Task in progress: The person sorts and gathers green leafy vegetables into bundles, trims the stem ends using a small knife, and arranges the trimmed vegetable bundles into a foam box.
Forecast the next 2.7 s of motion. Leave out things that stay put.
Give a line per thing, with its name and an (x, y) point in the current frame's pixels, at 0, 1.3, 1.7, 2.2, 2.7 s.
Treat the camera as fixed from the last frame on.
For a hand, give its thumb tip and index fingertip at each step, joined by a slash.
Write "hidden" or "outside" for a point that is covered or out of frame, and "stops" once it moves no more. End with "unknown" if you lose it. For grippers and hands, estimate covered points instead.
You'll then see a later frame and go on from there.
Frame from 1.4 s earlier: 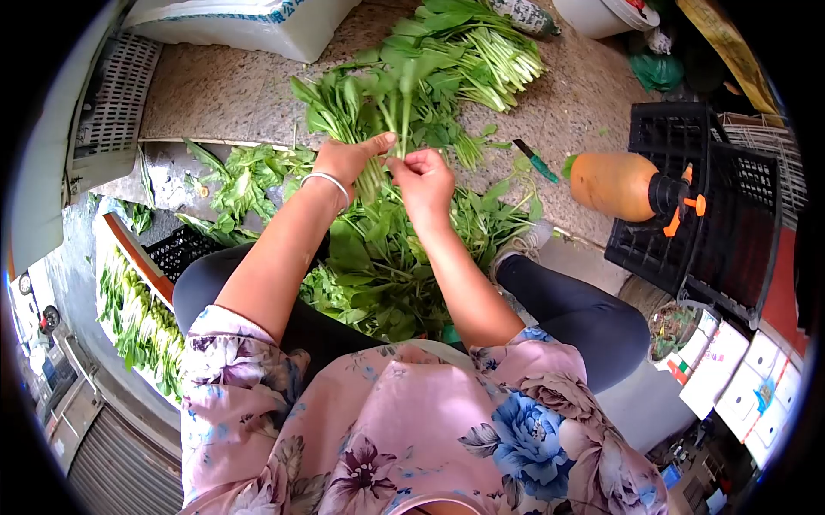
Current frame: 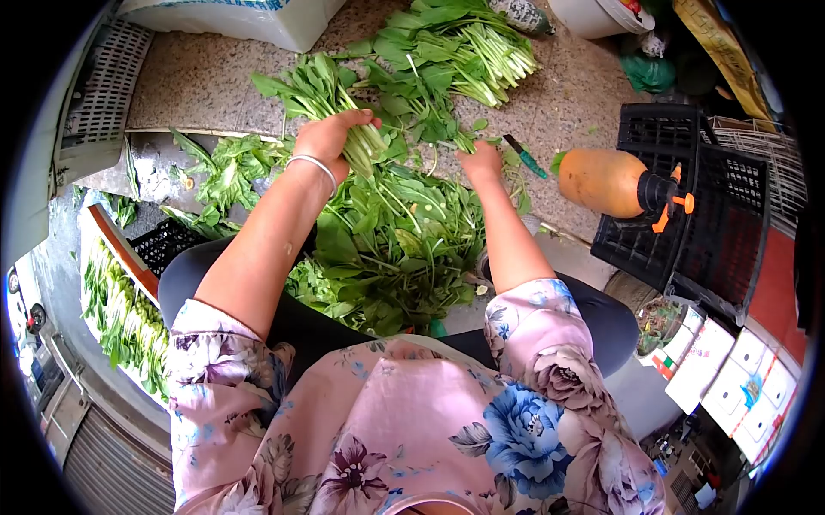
bunch of leafy greens: (330, 111) (325, 120) (309, 112) (309, 125) (297, 126)
leafy green stalk: hidden hidden (398, 111) (375, 97) (327, 115)
left hand: (367, 114)/(371, 115) (353, 116)/(363, 124) (336, 98)/(345, 104) (337, 116)/(348, 121) (329, 122)/(337, 124)
right hand: (456, 153)/(469, 149) (429, 96)/(443, 95) (405, 139)/(413, 137) (413, 110)/(419, 110) (375, 92)/(375, 82)

